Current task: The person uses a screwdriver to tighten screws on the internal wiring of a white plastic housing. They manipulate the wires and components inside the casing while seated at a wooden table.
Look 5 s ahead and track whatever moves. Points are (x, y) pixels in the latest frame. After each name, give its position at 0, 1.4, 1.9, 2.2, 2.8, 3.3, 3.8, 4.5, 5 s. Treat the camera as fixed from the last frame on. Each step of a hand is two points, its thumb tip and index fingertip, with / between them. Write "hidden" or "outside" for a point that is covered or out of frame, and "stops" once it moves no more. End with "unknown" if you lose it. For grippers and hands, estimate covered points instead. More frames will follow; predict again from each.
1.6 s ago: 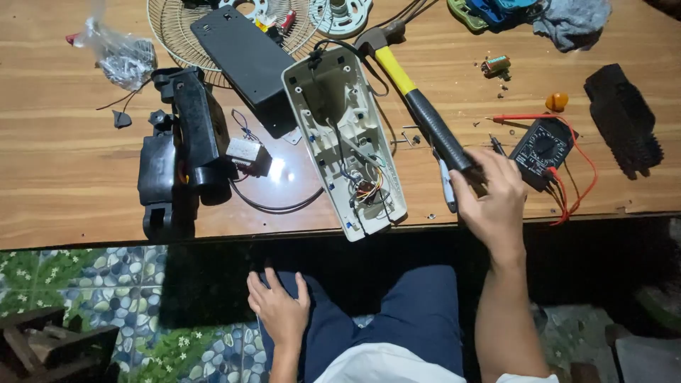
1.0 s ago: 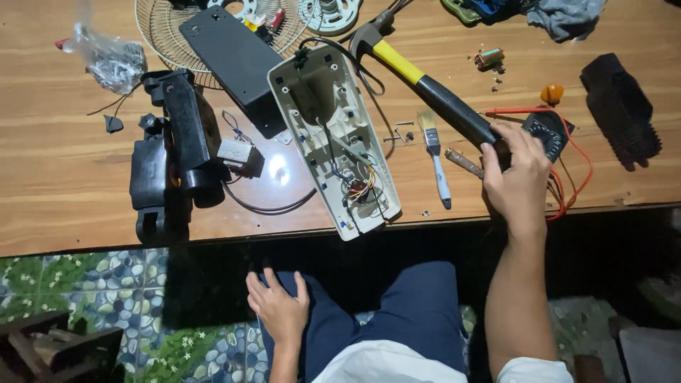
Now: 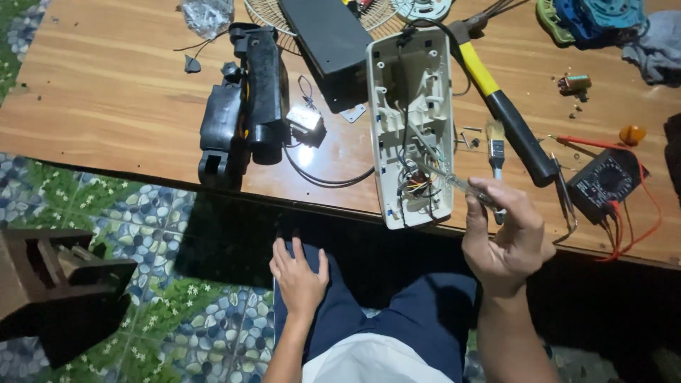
clear-handled screwdriver: (464, 186) (457, 191) (451, 186) (448, 185) (450, 185) (443, 179) (437, 178) stops
left hand: (319, 252)/(296, 239) (440, 236)/(348, 182) (421, 200)/(363, 156) (419, 198)/(364, 154) stops
right hand: (470, 198)/(492, 192) (473, 207)/(495, 202) (469, 204)/(491, 200) (467, 202)/(487, 199) (469, 203)/(488, 200) (461, 192)/(473, 180) (454, 189)/(460, 184) (441, 189)/(452, 192) (441, 188)/(456, 191)

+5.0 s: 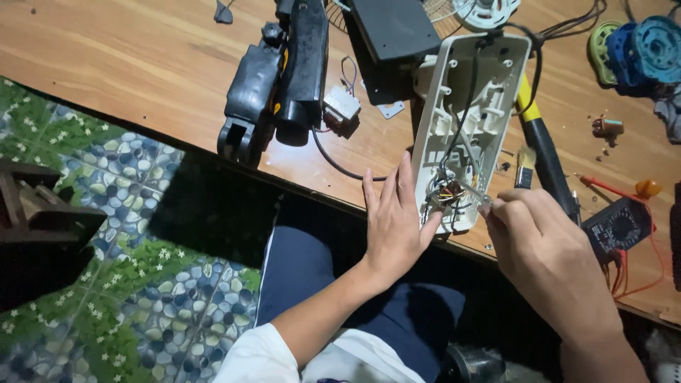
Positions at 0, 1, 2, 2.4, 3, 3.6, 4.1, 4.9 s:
right hand: (488, 213)/(505, 220) (491, 215)/(509, 224) (486, 209)/(510, 209) (474, 215)/(489, 217) (486, 217)/(515, 201) (486, 209)/(507, 210) (483, 213)/(509, 212) (484, 218)/(501, 224)

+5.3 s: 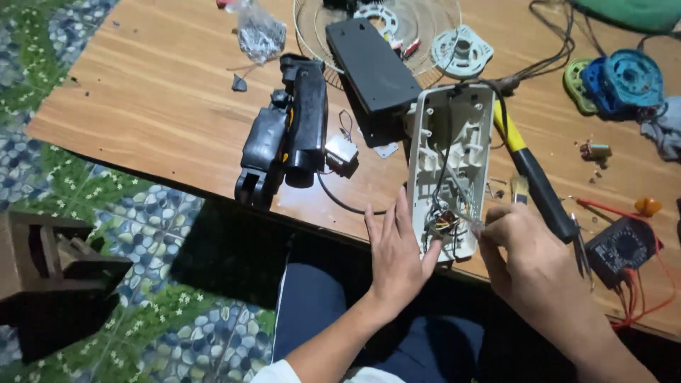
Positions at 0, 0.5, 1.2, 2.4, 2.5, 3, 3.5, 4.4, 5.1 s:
right hand: (486, 234)/(494, 238) (483, 242)/(496, 242) (483, 236)/(494, 238) (482, 237)/(503, 234) (482, 247)/(487, 242) (486, 244)/(490, 243) (487, 242)/(493, 239) (482, 245)/(486, 239) (483, 247)/(493, 232)

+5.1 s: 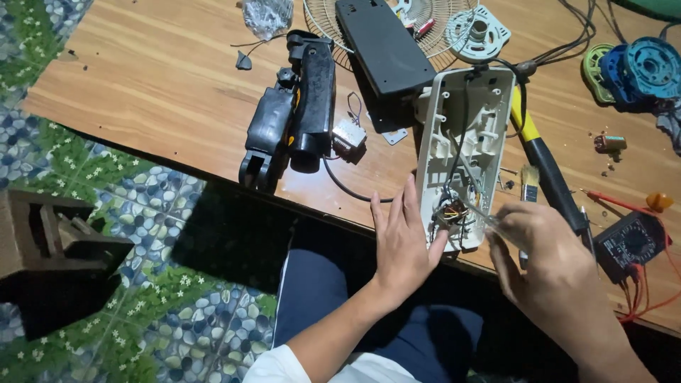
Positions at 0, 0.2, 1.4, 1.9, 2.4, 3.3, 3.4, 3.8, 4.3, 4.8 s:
clear-handled screwdriver: (492, 222) (490, 221) (527, 233) hidden hidden hidden hidden hidden (594, 232) (509, 272)
right hand: (493, 240)/(504, 225) (496, 241)/(506, 234) (509, 239)/(544, 224) (463, 214)/(479, 200) (459, 196)/(467, 197) (511, 194)/(512, 192) (512, 194)/(512, 191) (512, 198)/(510, 192) (579, 227)/(567, 217) (528, 281)/(524, 276)

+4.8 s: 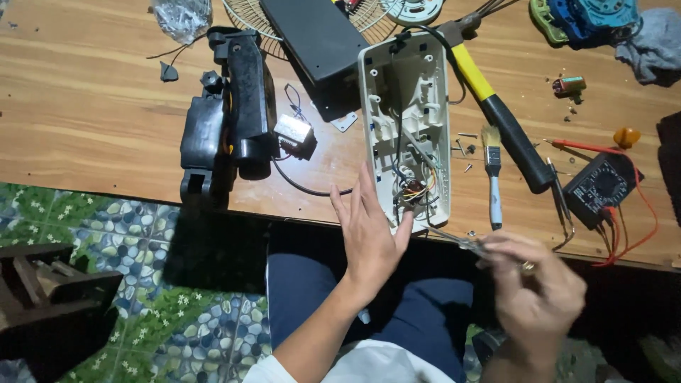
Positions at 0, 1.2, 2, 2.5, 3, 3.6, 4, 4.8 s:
clear-handled screwdriver: (476, 248) (459, 247) stops
right hand: (495, 254)/(492, 248) (454, 248)/(465, 248) (455, 248)/(467, 247) (452, 249)/(464, 249) (454, 251)/(465, 251) (452, 251)/(463, 251) (453, 249)/(463, 251) (451, 242)/(470, 250)

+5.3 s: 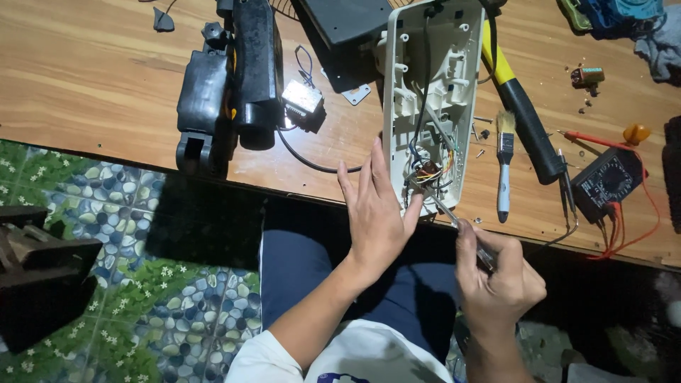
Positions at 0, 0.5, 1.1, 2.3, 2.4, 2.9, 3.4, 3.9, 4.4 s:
right hand: (463, 223)/(480, 234) (456, 228)/(469, 235) (464, 231)/(482, 235) (462, 218)/(495, 232) (463, 217)/(492, 229) (471, 221)/(492, 232) (454, 228)/(474, 239) (455, 231)/(478, 238) (454, 230)/(471, 238)

